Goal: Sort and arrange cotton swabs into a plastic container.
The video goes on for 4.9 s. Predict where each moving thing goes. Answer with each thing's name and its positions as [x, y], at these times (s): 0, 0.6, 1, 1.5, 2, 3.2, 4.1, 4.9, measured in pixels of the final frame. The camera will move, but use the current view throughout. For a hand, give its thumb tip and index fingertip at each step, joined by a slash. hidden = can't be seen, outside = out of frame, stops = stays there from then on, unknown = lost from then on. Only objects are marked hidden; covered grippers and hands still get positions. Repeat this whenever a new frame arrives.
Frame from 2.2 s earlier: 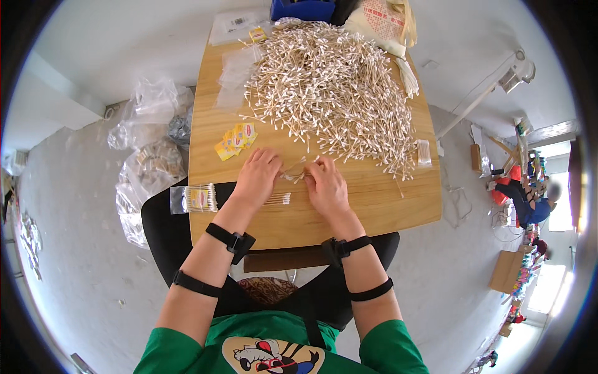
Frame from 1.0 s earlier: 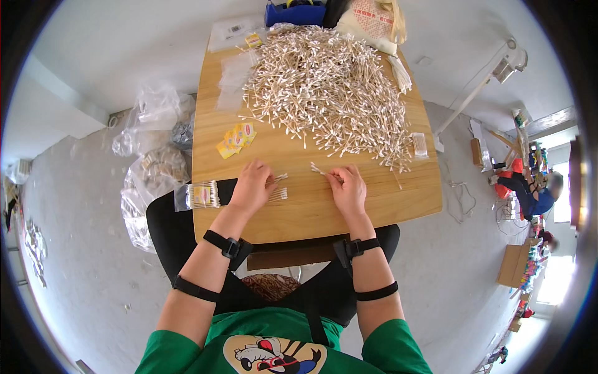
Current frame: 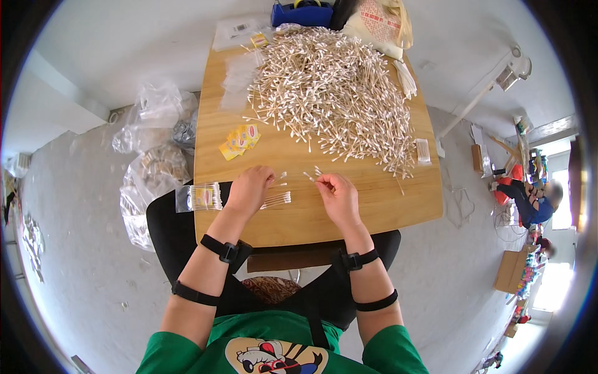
small bunch of cotton swabs: [328, 178] [328, 179] [328, 179] [328, 179] [328, 179] [274, 174] [279, 173] hidden
left hand: [269, 180]/[268, 179] [265, 190]/[261, 187] [264, 190]/[261, 187] [263, 170]/[266, 164] [253, 181]/[262, 170] [258, 176]/[260, 165] [251, 165]/[258, 156] [250, 176]/[262, 165]
right hand: [318, 183]/[321, 180] [280, 168]/[282, 164] [275, 168]/[276, 169] [285, 168]/[282, 166] [301, 173]/[289, 170] [285, 179]/[289, 177] [296, 163]/[293, 160] [302, 171]/[288, 167]

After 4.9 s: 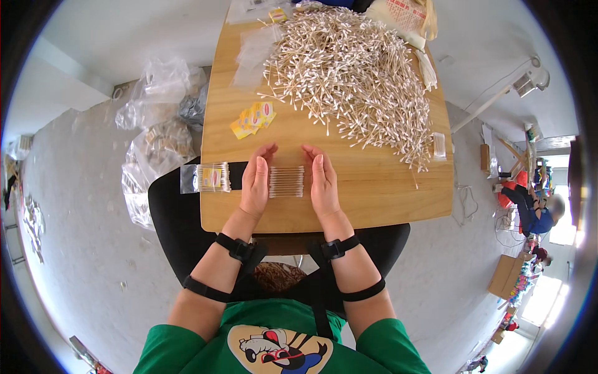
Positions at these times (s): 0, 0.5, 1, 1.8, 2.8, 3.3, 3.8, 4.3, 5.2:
left hand: [263, 157]/[275, 146] [262, 162]/[272, 146] [286, 188]/[283, 161] unknown
right hand: [318, 155]/[303, 149] [310, 163]/[298, 151] [313, 194]/[310, 194] [307, 192]/[305, 192] [307, 185]/[304, 183] [307, 181]/[304, 178] [309, 180]/[308, 179] [305, 190]/[305, 189] [334, 226]/[337, 225]

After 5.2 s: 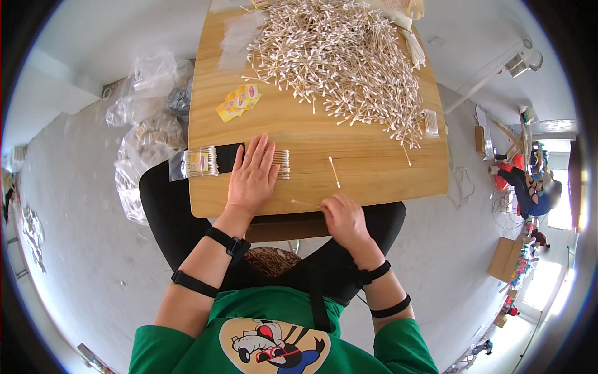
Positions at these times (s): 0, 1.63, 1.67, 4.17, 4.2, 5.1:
single cotton swab: [334, 172] [296, 142] [289, 143] hidden hidden hidden
left hand: [275, 166]/[271, 142] [262, 163]/[259, 145] [261, 162]/[258, 145] unknown
right hand: [327, 206]/[329, 206] [311, 145]/[312, 144] [306, 146]/[306, 145] [295, 162]/[293, 163] [295, 162]/[293, 163] [281, 174]/[286, 144]

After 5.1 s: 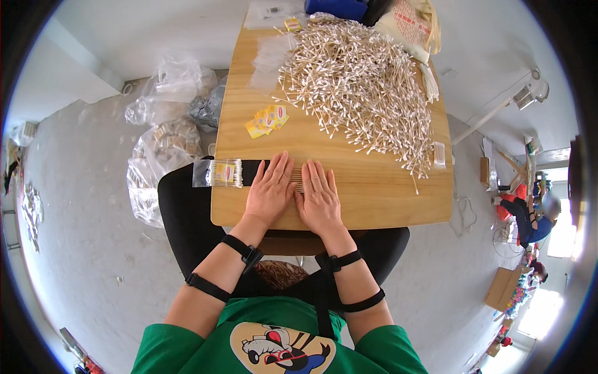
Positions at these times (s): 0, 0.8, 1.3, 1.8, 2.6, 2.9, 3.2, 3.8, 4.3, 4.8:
clear plastic swab packet with yellow label: [219, 173] [219, 173] [219, 173] [227, 164] [226, 164] [225, 165] [224, 165] [229, 163] [226, 167] [220, 168]
row of cotton swabs: [297, 179] [296, 178] [288, 180] [256, 177] [256, 178] [256, 177] [259, 178] [249, 176] [245, 174] [250, 175]
left hand: [293, 183]/[290, 160] [294, 184]/[291, 160] [231, 168]/[224, 144] [227, 170]/[224, 147] [225, 169]/[226, 150] unknown
right hand: [299, 192]/[306, 165] [297, 191]/[304, 165] [293, 193]/[304, 167] [263, 189]/[271, 162] [265, 191]/[271, 162] [264, 189]/[268, 160] [267, 189]/[272, 161] [255, 188]/[258, 160] [248, 187]/[254, 160] [254, 177]/[261, 155]

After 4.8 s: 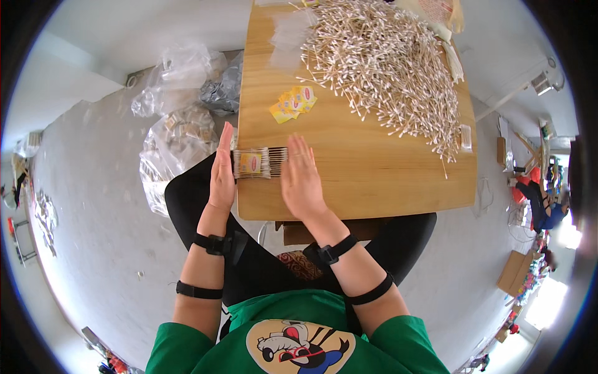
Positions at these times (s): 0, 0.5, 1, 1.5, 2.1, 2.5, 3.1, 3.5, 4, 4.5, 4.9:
clear plastic swab packet with yellow label: [249, 163] [251, 164] [252, 163] [257, 163] [250, 163] [249, 164] [210, 175] [314, 200] [340, 216] [340, 225] [336, 221]
left hand: [220, 145]/[231, 123] [202, 148]/[225, 126] [200, 147]/[216, 127] [240, 166]/[243, 137] [241, 165]/[242, 138] [243, 162]/[238, 143] [203, 175]/[202, 152] [301, 202]/[310, 174] [337, 224]/[344, 196] [345, 233]/[353, 212] [329, 229]/[336, 207]
right hand: [281, 165]/[287, 140] [281, 150]/[276, 133] [280, 146]/[274, 129] [266, 184]/[277, 145] [246, 185]/[256, 146] [248, 188]/[259, 150] [217, 201]/[219, 161] [321, 220]/[329, 186] [353, 232]/[359, 226] [346, 237]/[350, 230] [349, 236]/[351, 236]

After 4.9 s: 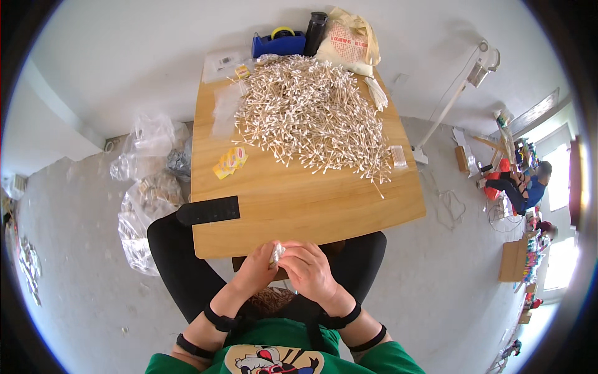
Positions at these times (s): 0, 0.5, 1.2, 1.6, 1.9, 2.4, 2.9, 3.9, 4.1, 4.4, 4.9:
clear plastic swab packet with yellow label: [277, 254] [278, 260] [297, 259] [285, 265] [283, 268] [283, 273] [282, 276] [270, 227] [269, 228] hidden hidden
left hand: [275, 263]/[277, 244] [281, 271]/[286, 250] [303, 273]/[310, 254] [298, 285]/[310, 271] [295, 288]/[306, 275] [294, 292]/[314, 274] [288, 297]/[317, 278] [269, 222]/[272, 214] [266, 220]/[271, 216] [268, 225]/[272, 220] [269, 226]/[271, 221]
right hand: [284, 262]/[283, 260] [286, 267]/[286, 264] [305, 258]/[314, 253] [306, 261]/[307, 254] [303, 264]/[303, 258] [303, 266]/[304, 261] [299, 262]/[304, 258] [273, 219]/[275, 218] [271, 221]/[276, 221] stops

